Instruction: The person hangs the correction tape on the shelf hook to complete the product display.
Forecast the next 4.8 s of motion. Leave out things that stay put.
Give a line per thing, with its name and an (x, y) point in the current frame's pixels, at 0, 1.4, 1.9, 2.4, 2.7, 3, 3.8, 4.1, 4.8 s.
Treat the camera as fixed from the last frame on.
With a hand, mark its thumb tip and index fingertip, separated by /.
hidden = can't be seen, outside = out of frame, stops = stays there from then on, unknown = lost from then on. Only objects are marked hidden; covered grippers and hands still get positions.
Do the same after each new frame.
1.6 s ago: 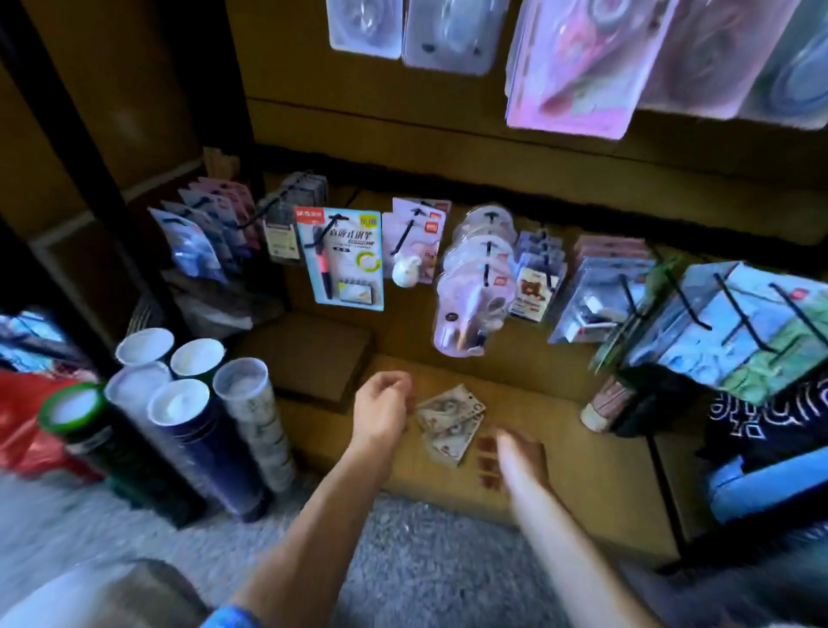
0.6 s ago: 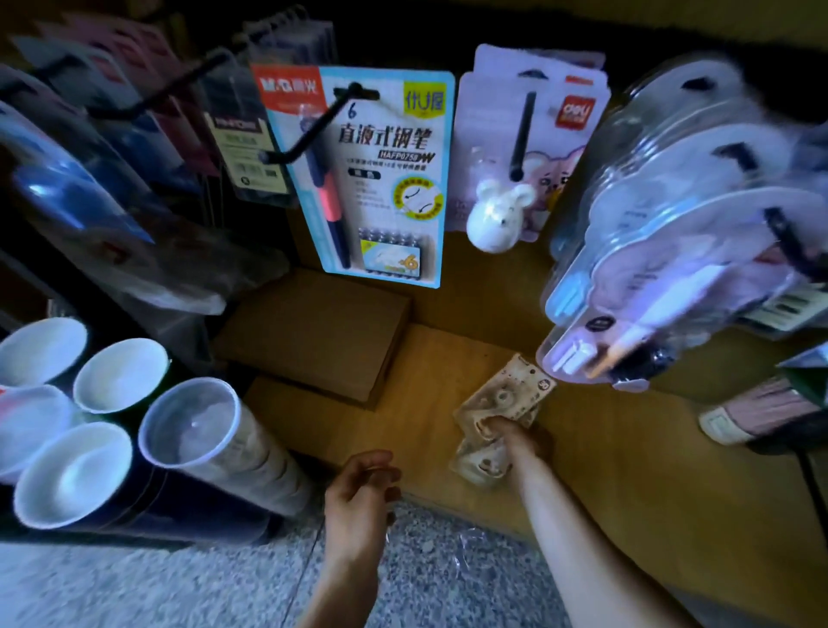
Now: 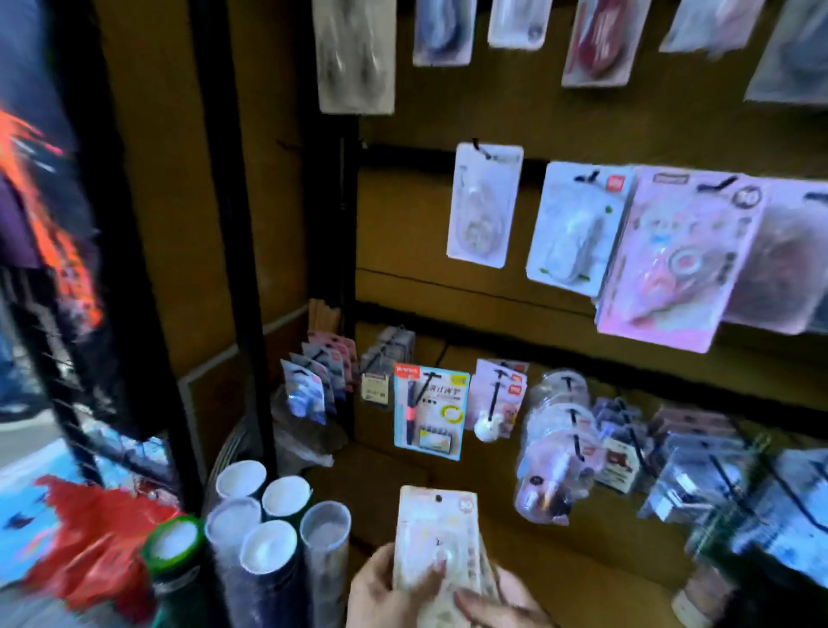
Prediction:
beige cat-print correction tape pack: (488, 570) (428, 310) (358, 229) (336, 208) (322, 203) (341, 206) (351, 203) stops
beige cat-print correction tape pack marked 2: (437, 550) (319, 313) (276, 314) (273, 319) (256, 319) (252, 317) (289, 317) (315, 314) (354, 238)
left hand: (463, 583)/(443, 551) (328, 334)/(310, 315) (261, 333)/(266, 310) (254, 332)/(257, 311) (235, 330)/(238, 310) (230, 326)/(236, 308) (240, 336)/(272, 329) (269, 333)/(294, 327) (270, 353)/(273, 334)
right hand: (450, 592)/(439, 555) (444, 360)/(435, 341) (391, 290)/(379, 271) (368, 254)/(360, 242) (363, 248)/(354, 236) (376, 245)/(373, 233) (338, 315)/(329, 332) (339, 332)/(325, 319) (368, 253)/(356, 241)

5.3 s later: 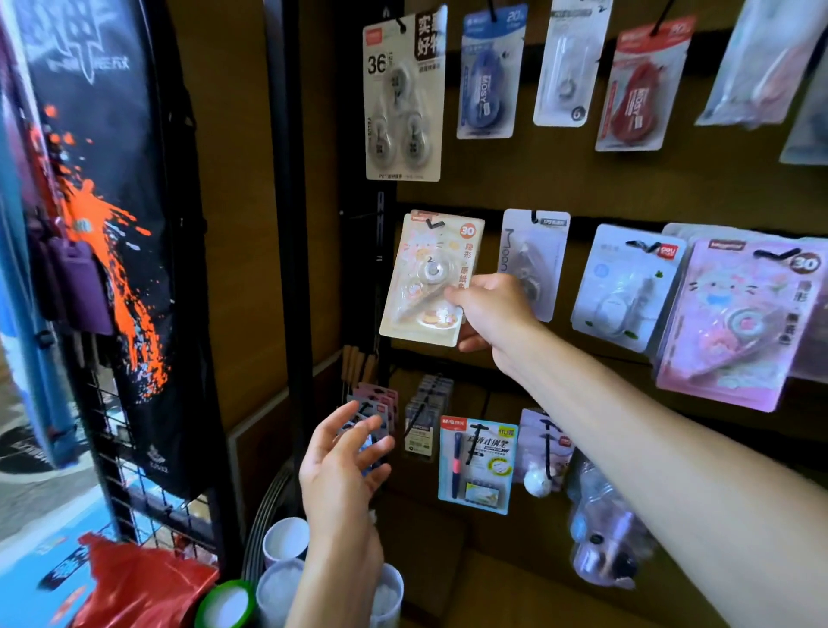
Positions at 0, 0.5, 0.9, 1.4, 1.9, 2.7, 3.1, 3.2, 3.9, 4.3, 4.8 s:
left hand: (362, 427)/(360, 401) (482, 440)/(489, 421) (673, 531)/(696, 508) (730, 523)/(751, 498) (744, 366)/(681, 322) (801, 418)/(781, 349) outside outside outside outside outside
right hand: (448, 289)/(445, 290) (533, 386)/(533, 392) outside outside outside outside outside outside outside outside outside

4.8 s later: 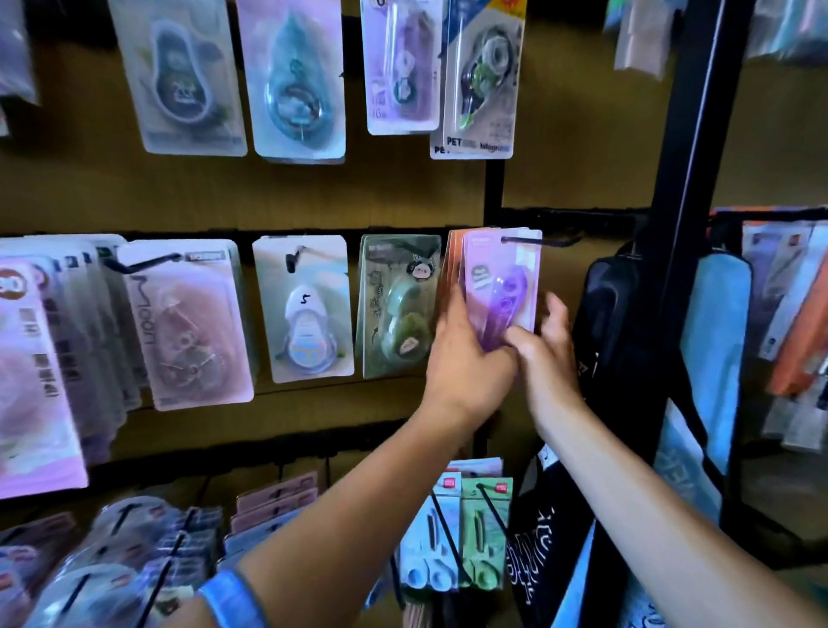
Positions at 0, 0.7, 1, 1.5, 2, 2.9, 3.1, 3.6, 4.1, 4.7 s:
purple correction tape in pink pack: (501, 295) (529, 321) (530, 327) (534, 330) (592, 345) (394, 398) (15, 439) hidden hidden hidden
left hand: (515, 352)/(480, 280) (539, 360)/(510, 306) (545, 359)/(515, 303) (535, 333)/(513, 285) (597, 349)/(576, 290) (369, 404)/(373, 373) outside/(22, 431) unknown
right hand: (501, 330)/(536, 291) (539, 345)/(530, 316) (537, 340)/(532, 316) (539, 363)/(564, 326) (605, 390)/(627, 343) (456, 417)/(440, 407) (155, 471)/(106, 465) outside outside outside

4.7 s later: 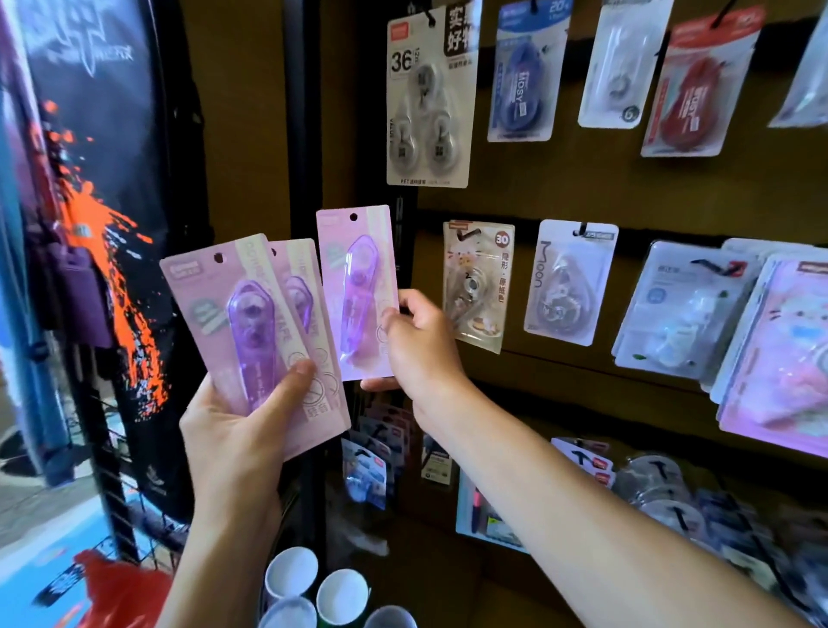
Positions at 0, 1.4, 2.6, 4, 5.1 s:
purple correction tape in pink pack: (248, 347) (263, 350) (257, 350) (348, 307) (382, 287)
purple correction tape in pink pack: (308, 330) (350, 317) (350, 294) (404, 247) hidden
purple correction tape in pink pack: (358, 293) (394, 254) (394, 254) hidden hidden
left hand: (303, 361)/(286, 350) (314, 367)/(290, 350) (308, 368)/(288, 356) (337, 380)/(304, 355) (302, 378)/(300, 365)
right hand: (390, 310)/(371, 308) (381, 312)/(368, 333) (382, 293)/(371, 310) (344, 296)/(346, 286) (369, 278)/(392, 306)

